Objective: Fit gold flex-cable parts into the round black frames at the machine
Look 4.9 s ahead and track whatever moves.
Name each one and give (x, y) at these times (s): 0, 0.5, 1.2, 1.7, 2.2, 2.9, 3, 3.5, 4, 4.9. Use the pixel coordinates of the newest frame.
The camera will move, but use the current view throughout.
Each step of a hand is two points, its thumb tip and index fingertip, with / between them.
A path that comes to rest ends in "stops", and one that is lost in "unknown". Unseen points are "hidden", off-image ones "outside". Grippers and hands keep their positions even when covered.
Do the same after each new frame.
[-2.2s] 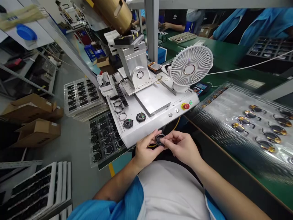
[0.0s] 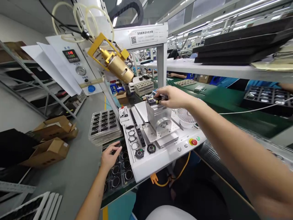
round black frame: (158, 98) (175, 99) (197, 152) (198, 161) (186, 183) (179, 186) (180, 187) (177, 188) (176, 191) (171, 187)
round black frame: (116, 149) (144, 102) (149, 91) stops
round gold flex-cable part: (270, 152) (270, 152) (270, 152) (270, 152) (270, 152) (267, 148) (266, 148) (238, 149) (182, 176) (165, 161)
left hand: (120, 148)/(119, 151) (145, 108)/(147, 106) (163, 111)/(160, 100) (175, 175)/(175, 169) (184, 189)/(182, 174) (180, 191)/(178, 178) (180, 193)/(179, 179) (177, 194)/(177, 177) (175, 201)/(178, 177) (174, 197)/(166, 164)
right hand: (160, 101)/(156, 99) (174, 103)/(177, 97) (193, 153)/(196, 139) (189, 163)/(190, 149) (187, 195)/(187, 171) (271, 153)/(265, 149) (269, 153)/(265, 150) (238, 150)/(231, 146) (184, 178)/(184, 185) (177, 150)/(180, 152)

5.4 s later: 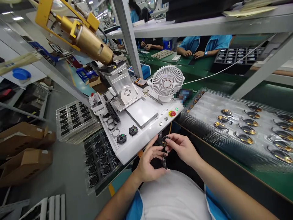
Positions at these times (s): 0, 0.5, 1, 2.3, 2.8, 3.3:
round black frame: (164, 162) (166, 164) (156, 155) (158, 156) (147, 145) (151, 148)
round gold flex-cable part: (165, 141) (166, 142) (159, 154) (159, 154) (148, 146) (149, 149)
left hand: (169, 172)/(164, 148) (168, 173)/(166, 150) (158, 165)/(153, 146) (162, 165)/(155, 150) (148, 150)/(146, 139) (156, 155)/(145, 137)
right hand: (164, 138)/(163, 141) (165, 142)/(166, 143) (156, 157)/(163, 153) (155, 154)/(164, 155) (152, 113)/(160, 116) (151, 146)/(158, 149)

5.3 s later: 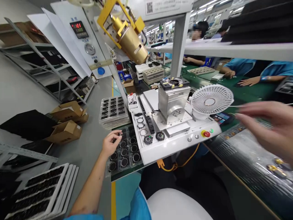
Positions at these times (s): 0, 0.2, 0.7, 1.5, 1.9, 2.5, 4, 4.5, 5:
round black frame: (173, 82) (173, 82) (180, 72) (214, 143) (207, 143) (197, 173) (186, 172) (187, 171) (178, 172)
round black frame: (117, 136) (122, 131) (142, 100) (168, 84) (162, 76) stops
round gold flex-cable part: outside outside outside outside outside outside (275, 152) (193, 160) (176, 149)
left hand: (121, 137)/(120, 141) (125, 134)/(124, 131) (149, 108)/(148, 102) (173, 103)/(173, 84) (174, 101)/(169, 79) (193, 179)/(191, 164) (186, 176)/(185, 165) (185, 176)/(187, 157) (181, 183)/(174, 152)
right hand: (217, 108)/(217, 106) (182, 90)/(180, 88) (175, 75)/(177, 70) (209, 147)/(209, 137) (202, 145)/(207, 130) (189, 181)/(194, 161) (271, 151)/(261, 146) (196, 155)/(196, 159) (186, 133)/(191, 136)

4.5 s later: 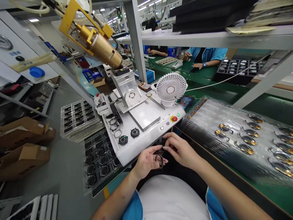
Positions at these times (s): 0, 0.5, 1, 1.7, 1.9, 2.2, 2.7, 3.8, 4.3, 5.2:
round black frame: (159, 161) (153, 164) (166, 165) (164, 164) (163, 162) (158, 158) (159, 161) (157, 157) (152, 153) (155, 150)
round gold flex-cable part: (163, 149) (149, 143) (166, 142) (168, 146) (168, 148) (162, 156) (160, 160) (157, 157) (152, 153) (156, 150)
left hand: (158, 166)/(161, 147) (158, 172)/(150, 145) (172, 177)/(167, 151) (168, 174)/(170, 157) (167, 172)/(163, 151) (159, 168)/(156, 150) (162, 174)/(155, 153) (160, 164)/(153, 149) (158, 160)/(150, 143) (157, 157)/(152, 142)
right hand: (166, 143)/(167, 146) (157, 125)/(163, 126) (166, 142)/(165, 146) (166, 146)/(167, 148) (166, 147)/(170, 151) (160, 157)/(166, 158) (159, 161)/(166, 156) (153, 155)/(161, 157) (157, 116)/(163, 120) (154, 151)/(159, 152)

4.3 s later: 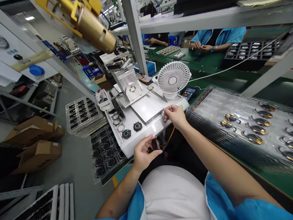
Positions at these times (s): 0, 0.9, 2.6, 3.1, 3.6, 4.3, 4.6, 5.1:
round black frame: (117, 64) (117, 64) (117, 64) (127, 67) (144, 61) (181, 127) (183, 126) (182, 125)
round black frame: hidden hidden (112, 141) (98, 147) (93, 129) (129, 66) (128, 67) (121, 62)
left hand: (161, 151)/(153, 135) (160, 148)/(155, 134) (116, 144)/(117, 145) (96, 148)/(102, 146) (95, 128)/(99, 124) (129, 67)/(133, 70) (130, 68)/(134, 70) (146, 85)/(136, 66)
right hand: (159, 109)/(165, 112) (157, 143)/(162, 144) unknown

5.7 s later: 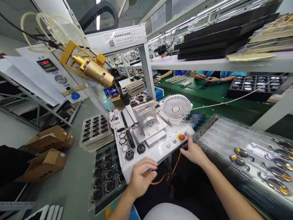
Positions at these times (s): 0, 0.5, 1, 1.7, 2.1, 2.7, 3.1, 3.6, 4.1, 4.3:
round black frame: (185, 146) (178, 183) (170, 185) (170, 186) (178, 189) (163, 177) (166, 195) (175, 197) (174, 193) (165, 179)
round gold flex-cable part: (241, 153) (241, 153) (241, 150) (246, 148) (194, 163) (165, 163) (158, 164) (174, 162) (176, 166) (173, 171)
left hand: (155, 173)/(156, 171) (177, 192)/(177, 173) (172, 191)/(171, 176) (174, 191)/(172, 179) (176, 192)/(177, 171) (160, 177)/(165, 162) (169, 206)/(159, 166) (179, 212)/(174, 177) (176, 204)/(176, 177) (168, 188)/(164, 168)
right hand: (182, 148)/(185, 134) (174, 195)/(177, 171) (243, 149)/(240, 146) (248, 148)/(244, 145) (200, 160)/(195, 161) (167, 136)/(171, 139) (164, 153)/(168, 155) (172, 163)/(174, 166) (174, 165)/(177, 170) (171, 170)/(176, 175)

